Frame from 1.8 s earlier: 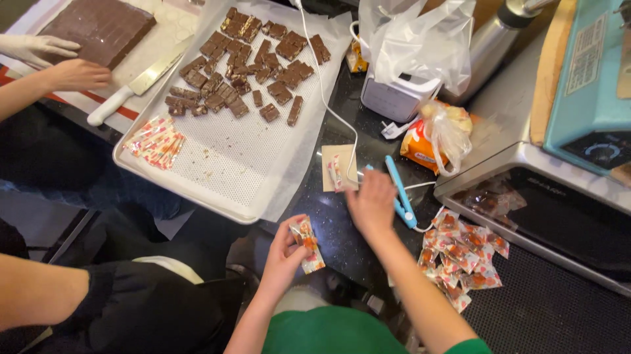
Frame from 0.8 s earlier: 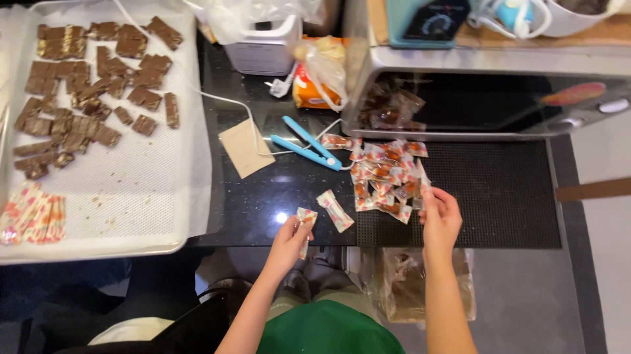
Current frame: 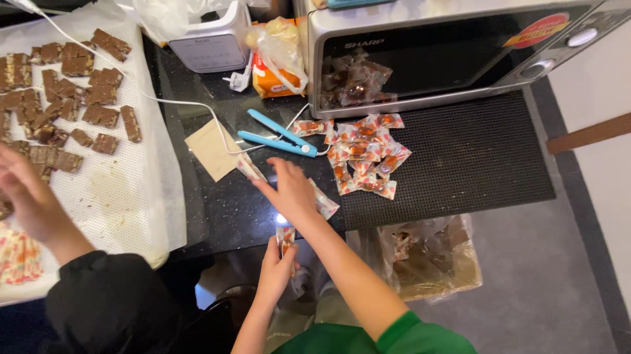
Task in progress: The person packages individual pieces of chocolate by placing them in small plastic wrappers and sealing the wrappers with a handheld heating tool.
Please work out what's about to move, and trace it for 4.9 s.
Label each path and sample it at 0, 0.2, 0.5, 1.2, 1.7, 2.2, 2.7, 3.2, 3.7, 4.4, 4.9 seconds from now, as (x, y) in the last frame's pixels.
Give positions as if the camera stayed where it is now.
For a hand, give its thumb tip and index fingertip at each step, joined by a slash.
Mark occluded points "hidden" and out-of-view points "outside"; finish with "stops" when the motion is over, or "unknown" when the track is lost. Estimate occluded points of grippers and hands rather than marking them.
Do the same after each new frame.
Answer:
chocolate in patterned wrapper: (286, 241) (278, 230) (312, 181) hidden hidden hidden hidden hidden hidden hidden hidden
chocolate in patterned wrapper: (323, 201) (311, 191) (378, 173) hidden hidden hidden hidden hidden hidden hidden hidden
bunch of wrapped chocolates: (365, 157) (365, 157) (365, 157) (367, 154) (359, 149) (361, 141) (363, 138) (368, 138) (377, 139) (380, 146) (429, 154)
left hand: (294, 247)/(291, 248) (284, 239)/(280, 238) (322, 186)/(314, 182) (374, 187)/(342, 130) (379, 174)/(339, 126) (377, 164)/(336, 120) (379, 161)/(331, 123) (385, 156)/(350, 125) (398, 153)/(362, 125) (393, 153)/(358, 126) (439, 169)/(419, 133)
right hand: (255, 180)/(269, 162) (302, 207)/(306, 188) (377, 178)/(386, 168) (372, 145)/(384, 118) (375, 145)/(377, 121) (366, 147)/(378, 120) (372, 141)/(383, 117) (377, 139)/(381, 120) (394, 138)/(393, 120) (393, 146)/(388, 129) (447, 160)/(434, 133)

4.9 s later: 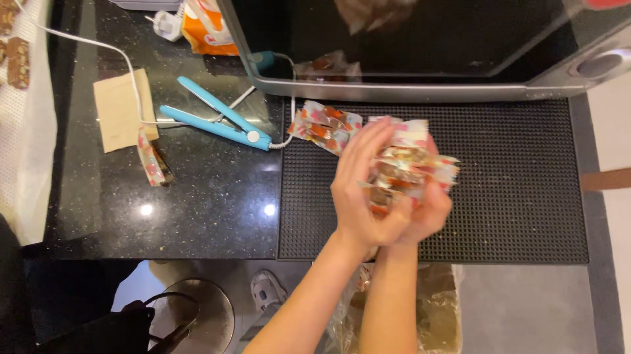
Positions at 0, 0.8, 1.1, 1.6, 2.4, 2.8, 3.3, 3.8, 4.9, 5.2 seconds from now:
light blue handheld heat sealer: (218, 117) (218, 117) (218, 117) (218, 117) (218, 117) (218, 117) (218, 117) (218, 117) (218, 116) (229, 123)
chocolate in patterned wrapper: (154, 158) (154, 158) (154, 158) (154, 158) (154, 158) (154, 158) (154, 158) (154, 158) (155, 157) (65, 112)
bunch of wrapped chocolates: (404, 169) (471, 323) (423, 292) (405, 280) hidden hidden outside outside hidden hidden
pair of wrapped chocolates: (324, 126) (324, 126) (324, 126) (324, 126) (324, 126) (338, 179) hidden hidden hidden hidden
left hand: (416, 200)/(393, 128) (489, 343)/(498, 306) (435, 308)/(411, 283) (425, 287)/(397, 275) (296, 306)/(318, 306) (98, 218)/(142, 241) (162, 161)/(153, 166) (119, 174)/(119, 175) (135, 148)/(133, 145) (39, 103)/(43, 97)
right hand: (438, 184)/(428, 137) (454, 279)/(441, 259) (450, 302)/(435, 283) (431, 298)/(415, 287) (319, 182)/(366, 144) (323, 198)/(350, 181) unknown

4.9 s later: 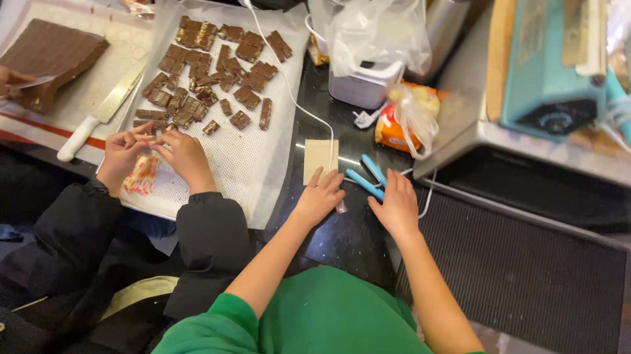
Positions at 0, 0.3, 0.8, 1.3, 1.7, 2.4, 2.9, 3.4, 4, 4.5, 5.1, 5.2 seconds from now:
light blue handheld heat sealer: (374, 182) (371, 183) (388, 186) (396, 191) (392, 194) (398, 188) (392, 188) (396, 182) (385, 195) (378, 210) (394, 200) (391, 203)
chocolate in patterned wrapper: (337, 200) (326, 174) (337, 189) (362, 198) (355, 190) (360, 204) (357, 200) (350, 205) (343, 222) (345, 234) (351, 220) (350, 222)
left hand: (338, 195)/(339, 194) (337, 177)/(331, 170) (346, 196)/(337, 180) (365, 210)/(365, 196) (356, 201)/(352, 186) (369, 204)/(367, 191) (367, 197)/(367, 185) (354, 206)/(345, 183) (352, 217)/(352, 192) (360, 227)/(362, 202) (354, 222)/(359, 188) (355, 223)/(362, 189)
right hand: (372, 200)/(390, 172) (371, 198)/(387, 179) (364, 202)/(375, 173) (368, 204)/(381, 177) (361, 209)/(375, 182) (362, 197)/(377, 174) (365, 193)/(373, 177) (364, 193)/(377, 169) (363, 216)/(368, 185) (350, 242)/(358, 205) (366, 222)/(376, 184) (365, 223)/(374, 186)

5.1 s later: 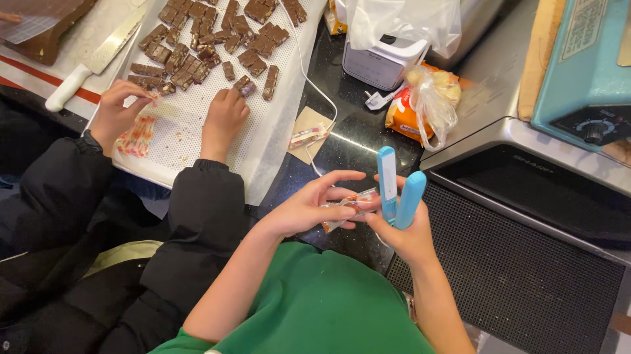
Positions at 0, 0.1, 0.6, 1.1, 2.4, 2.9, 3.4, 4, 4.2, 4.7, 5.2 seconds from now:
light blue handheld heat sealer: (398, 193) (395, 195) (428, 181) (412, 178) (382, 205) (383, 204) (407, 198) (403, 201) (403, 202) (402, 203) (391, 206)
chocolate in patterned wrapper: (350, 209) (349, 211) (361, 194) (354, 194) (343, 189) (347, 190) (367, 180) (366, 183) (365, 183) (357, 180) (354, 183)
left hand: (354, 213)/(364, 177) (355, 215)/(366, 179) (357, 203)/(366, 195) (355, 183)/(358, 190) (359, 193)/(354, 189) (364, 195)/(358, 182) (346, 186)/(342, 158) (344, 187)/(336, 165) (344, 187)/(339, 168) (351, 187)/(349, 173) (352, 191)/(348, 176)
right hand: (366, 214)/(382, 175) (364, 215)/(379, 176) (388, 196)/(414, 166) (371, 193)/(391, 165) (379, 194)/(366, 204) (381, 191)/(367, 198) (411, 182)/(398, 192) (408, 184)/(395, 198) (408, 185)/(394, 197) (418, 187)/(384, 195) (397, 188)/(377, 196)

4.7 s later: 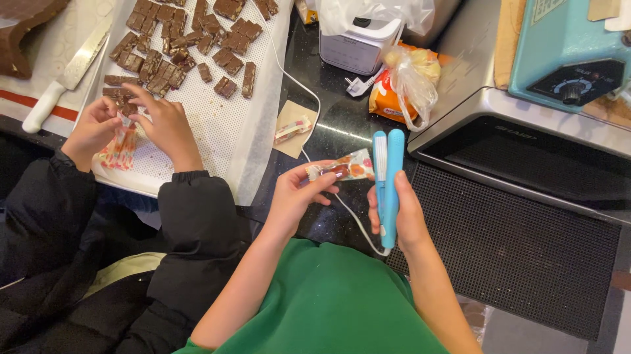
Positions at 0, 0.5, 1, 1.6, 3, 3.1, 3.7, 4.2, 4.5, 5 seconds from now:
light blue handheld heat sealer: (387, 187) (377, 192) (376, 195) (393, 196) (395, 198) (388, 196) (387, 184) (397, 172) (375, 188) (367, 194)
chocolate in patterned wrapper: (341, 169) (340, 172) (346, 176) (387, 186) (413, 159) stops
chocolate in patterned wrapper: (293, 130) (293, 130) (293, 130) (293, 130) (290, 112) (292, 126) (334, 162) (343, 192) (334, 186) (338, 188)
tan paper square: (294, 129) (294, 129) (294, 129) (294, 129) (311, 124) (320, 132) (341, 114) stops
left hand: (334, 176)/(333, 163) (337, 180)/(332, 166) (344, 181)/(338, 168) (372, 182)/(369, 186) (302, 128)/(295, 113) (311, 144)/(301, 123) (337, 163)/(326, 151) (353, 181)/(349, 177) (346, 171)/(341, 172) (343, 180)/(341, 175)
right hand: (401, 169)/(370, 182) (380, 172)/(362, 182) (377, 180)/(364, 185) (392, 183)/(380, 188) (401, 185)/(382, 186) (396, 181)/(375, 182) (361, 186)/(372, 169) (364, 185)/(382, 159) (378, 179)/(358, 173) (367, 181)/(353, 190)

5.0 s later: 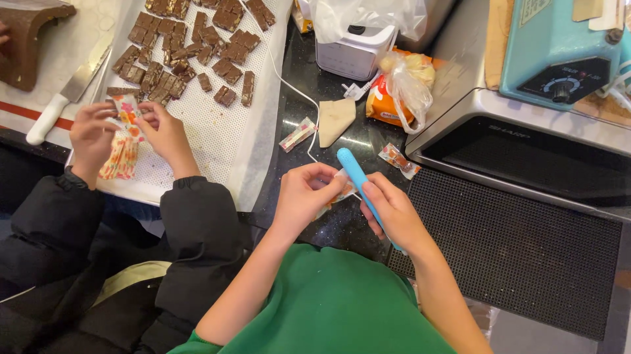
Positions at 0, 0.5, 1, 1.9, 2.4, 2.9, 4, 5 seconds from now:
light blue handheld heat sealer: (368, 197) (374, 195) (379, 190) (395, 184) (387, 189) (388, 190) (395, 200) (401, 187)
chocolate in patterned wrapper: (338, 192) (344, 189) (348, 184) (353, 178) (352, 180) (353, 182) (381, 144) (381, 144)
chocolate in patterned wrapper: (297, 135) (297, 135) (297, 135) (297, 135) (297, 135) (297, 135) (295, 137) (355, 172)
left hand: (343, 183)/(341, 179) (350, 188)/(341, 166) (349, 183)/(340, 162) (338, 183)/(331, 163) (340, 185)/(332, 164) (342, 187)/(334, 167) (295, 149)/(289, 129) (366, 168)/(370, 157)
right hand: (367, 184)/(353, 193) (373, 182)/(358, 191) (380, 175)/(364, 183) (410, 166)/(385, 203) (390, 173)/(375, 188) (392, 171)/(375, 187) (407, 184)/(380, 190) (368, 189)/(382, 174)

